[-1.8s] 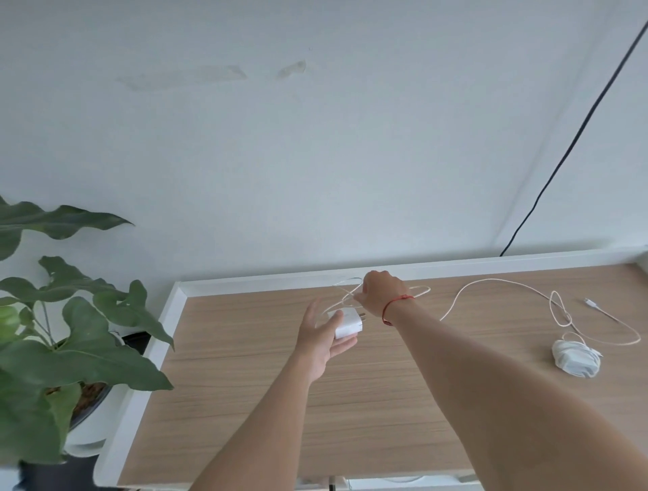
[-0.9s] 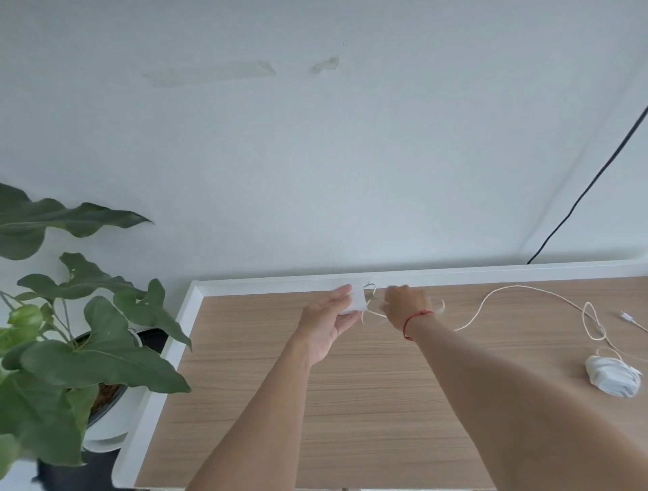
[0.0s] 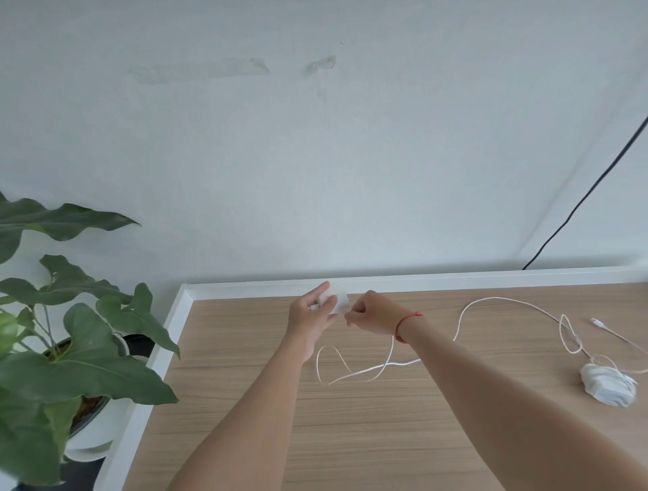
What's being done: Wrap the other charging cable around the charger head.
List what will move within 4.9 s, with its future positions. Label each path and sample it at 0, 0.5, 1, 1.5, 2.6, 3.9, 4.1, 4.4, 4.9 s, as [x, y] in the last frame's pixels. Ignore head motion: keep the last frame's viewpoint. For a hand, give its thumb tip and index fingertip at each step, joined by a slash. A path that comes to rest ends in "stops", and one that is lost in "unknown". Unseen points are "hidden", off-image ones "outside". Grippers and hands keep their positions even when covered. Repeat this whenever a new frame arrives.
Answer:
white charger head: [335, 299] [344, 305] [360, 299] [351, 286] [315, 263] [340, 258] [334, 238] [315, 260] [338, 270]
white charging cable: [459, 326] [464, 317] [445, 343] [423, 332] [464, 326] [388, 334] [397, 359] [456, 319] [397, 302]
left hand: [336, 297]/[329, 281] [348, 295]/[352, 290] [356, 290]/[370, 288] [351, 272]/[358, 277] [313, 252]/[322, 253] [342, 246]/[345, 250] [327, 224]/[337, 229] [314, 245]/[316, 248] [320, 247]/[342, 257]
right hand: [352, 316]/[358, 328] [359, 313]/[375, 316] [356, 290]/[372, 301] [371, 238]/[375, 239] [413, 294]/[414, 290] [337, 270]/[344, 227] [334, 259]/[332, 273] [325, 282]/[345, 300] [329, 257]/[343, 276]

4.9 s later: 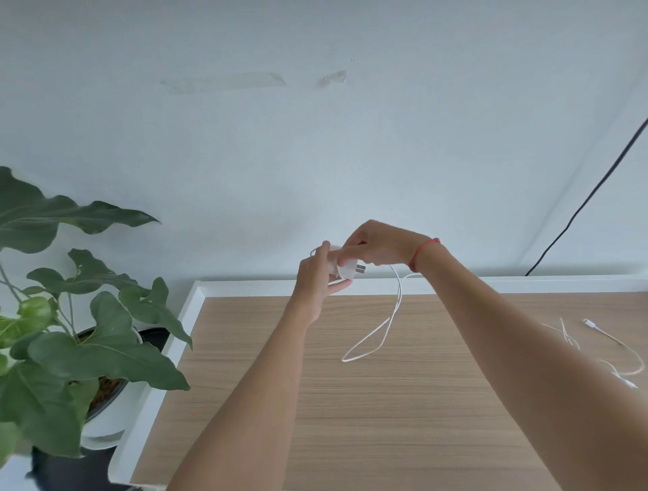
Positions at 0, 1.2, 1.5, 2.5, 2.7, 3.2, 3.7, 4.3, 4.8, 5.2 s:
white charger head: [344, 266] [334, 256] [343, 275] [322, 224] [330, 241] [333, 251] [338, 239] [322, 225] [298, 225] [307, 242]
white charging cable: [399, 296] [416, 314] [416, 304] [447, 325] [437, 290] [424, 280] [421, 290] [352, 292] [353, 292] [365, 285]
left hand: [328, 245]/[348, 254] [347, 253]/[356, 265] [348, 253]/[358, 262] [307, 208]/[323, 212] [319, 225]/[332, 231] [324, 233]/[337, 240] [328, 224]/[342, 230] [310, 208]/[325, 211] [310, 219]/[315, 238] [304, 214]/[314, 230]
right hand: [336, 253]/[348, 271] [344, 281]/[356, 282] [345, 268]/[368, 277] [390, 331]/[397, 346] [380, 295]/[373, 308] [351, 239]/[338, 260] [359, 225]/[332, 243] [350, 226]/[344, 235] [302, 243]/[312, 253] [301, 221]/[321, 222]

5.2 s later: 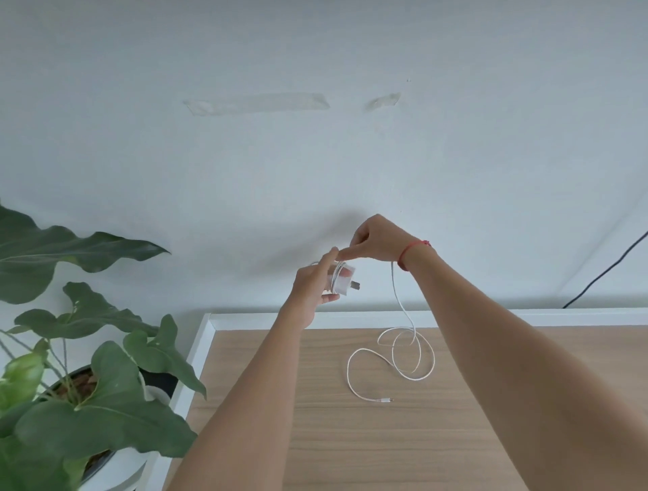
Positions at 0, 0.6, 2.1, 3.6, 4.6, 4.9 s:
white charger head: [341, 279] [337, 295] [355, 338] [363, 346] [367, 331] [367, 321]
white charging cable: [413, 334] [358, 395] [405, 408] [408, 374] [420, 399] [456, 439]
left hand: [339, 249]/[348, 265] [336, 278]/[343, 283] [364, 323]/[369, 332] [346, 321]/[364, 330] [359, 306]/[374, 317] [356, 303]/[371, 305]
right hand: [335, 257]/[358, 259] [336, 313]/[340, 333] [362, 333]/[375, 355] [357, 318]/[368, 334] [377, 327]/[379, 341] [377, 336]/[378, 358]

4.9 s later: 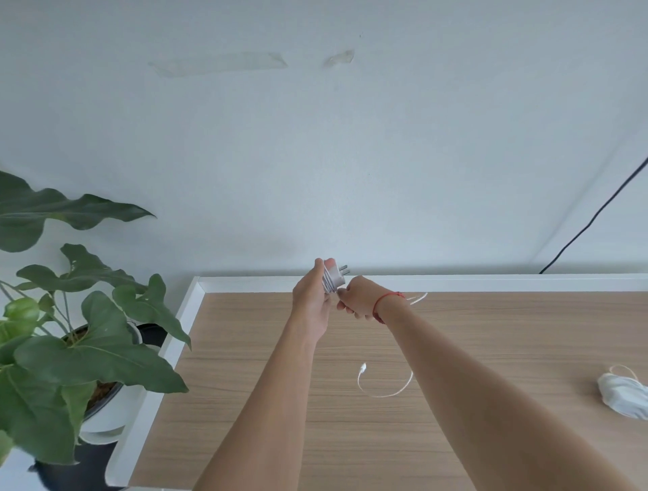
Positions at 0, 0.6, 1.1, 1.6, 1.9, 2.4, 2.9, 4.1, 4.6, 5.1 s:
white charger head: [333, 277] [333, 295] [336, 291] [335, 274] [322, 284] [334, 299] [337, 294] [325, 277] [309, 297] [331, 292]
white charging cable: [408, 382] [360, 296] [365, 309] [358, 335] [325, 297] [331, 293] [332, 289] [325, 282] [307, 302] [327, 291]
left hand: [323, 261]/[338, 263] [336, 273]/[343, 289] [331, 274]/[346, 278] [322, 261]/[338, 264] [322, 267]/[331, 275] [337, 281]/[349, 288] [324, 261]/[345, 278] [324, 261]/[329, 267] [318, 288]/[321, 292] [323, 266]/[342, 276]
right hand: [344, 292]/[343, 311] [328, 265]/[332, 285] [330, 254]/[355, 273] [349, 275]/[340, 299] [320, 312]/[322, 324] [326, 252]/[326, 271] [329, 246]/[330, 263] [333, 290]/[332, 314] [305, 281]/[321, 310] [318, 258]/[336, 274]

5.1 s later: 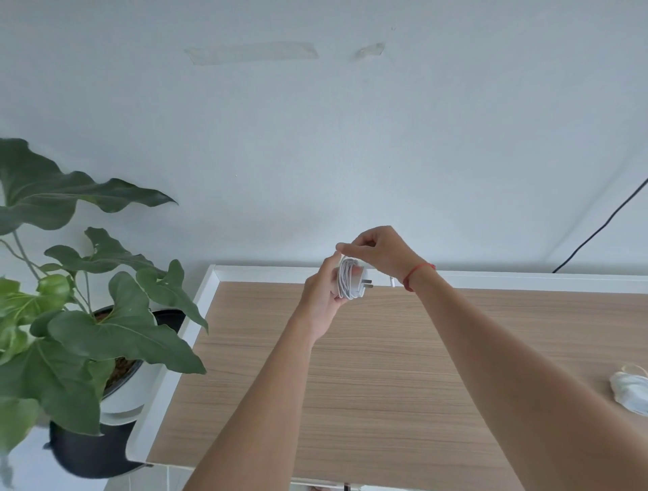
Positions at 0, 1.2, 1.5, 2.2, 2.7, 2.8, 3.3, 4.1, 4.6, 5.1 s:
white charger head: [350, 280] [353, 313] [349, 321] [356, 336] [356, 341] stops
white charging cable: [346, 278] [350, 315] [347, 323] [353, 332] [355, 338] [356, 336] [357, 337] [354, 336] [358, 337] [360, 335]
left hand: [344, 254]/[361, 265] [348, 296]/[359, 303] [345, 304]/[352, 313] [361, 326]/[360, 342] [360, 331]/[361, 344] [361, 331]/[360, 345] [361, 331]/[363, 336] stops
right hand: [339, 246]/[356, 263] [367, 308]/[355, 309] [360, 332]/[358, 331] [359, 350]/[359, 351] [377, 335]/[372, 342] [375, 332]/[371, 342] [372, 329]/[367, 332] [376, 343]/[373, 353] [380, 336]/[376, 344] [367, 340]/[368, 351]

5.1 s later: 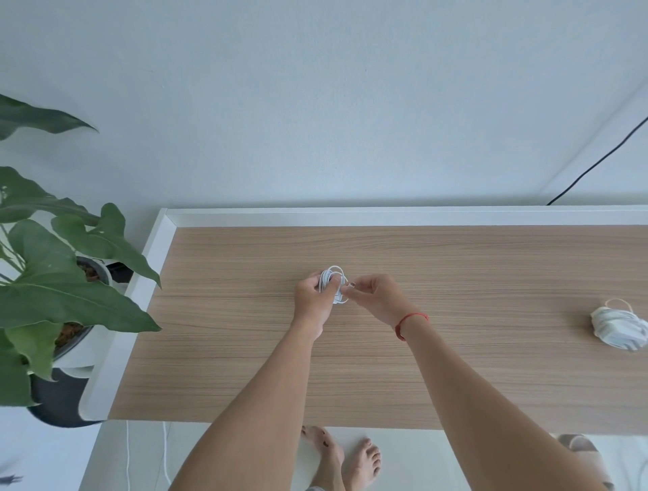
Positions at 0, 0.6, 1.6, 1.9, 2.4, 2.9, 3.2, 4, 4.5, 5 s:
left hand: [337, 276]/[338, 278] [337, 276]/[339, 277] [341, 267]/[337, 283] [341, 269]/[334, 287] [343, 271]/[333, 287] [345, 273]/[334, 287] [346, 274]/[335, 288] [344, 278]/[338, 284] [330, 264]/[337, 288] [331, 269]/[339, 286]
right hand: [340, 287]/[342, 298] [337, 293]/[333, 299] [338, 295]/[330, 299] [342, 301]/[330, 305] [340, 305]/[334, 315] [332, 321]/[332, 330] [331, 324]/[332, 333] [334, 299]/[334, 303] [338, 295]/[337, 307] [332, 291]/[344, 300]

